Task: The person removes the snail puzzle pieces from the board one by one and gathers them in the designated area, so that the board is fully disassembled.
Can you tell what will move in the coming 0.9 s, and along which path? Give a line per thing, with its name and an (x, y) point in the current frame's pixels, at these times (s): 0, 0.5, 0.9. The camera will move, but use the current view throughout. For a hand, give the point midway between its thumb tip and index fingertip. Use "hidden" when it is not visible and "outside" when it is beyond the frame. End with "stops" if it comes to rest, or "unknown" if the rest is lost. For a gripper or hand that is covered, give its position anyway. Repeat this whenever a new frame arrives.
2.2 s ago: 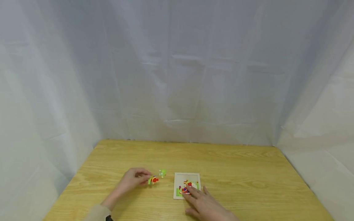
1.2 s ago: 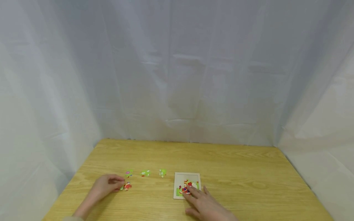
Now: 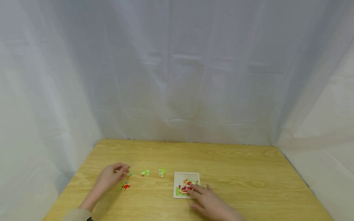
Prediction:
left hand: (126, 166) (144, 157) (157, 153)

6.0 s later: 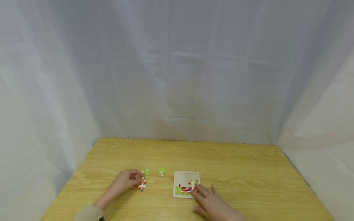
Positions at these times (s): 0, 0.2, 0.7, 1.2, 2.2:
left hand: (141, 177) (141, 178) (143, 178) (143, 178) (158, 160)

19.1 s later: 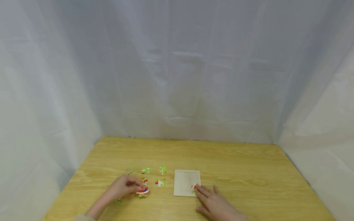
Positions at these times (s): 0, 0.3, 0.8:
left hand: (140, 186) (138, 189) (137, 192)

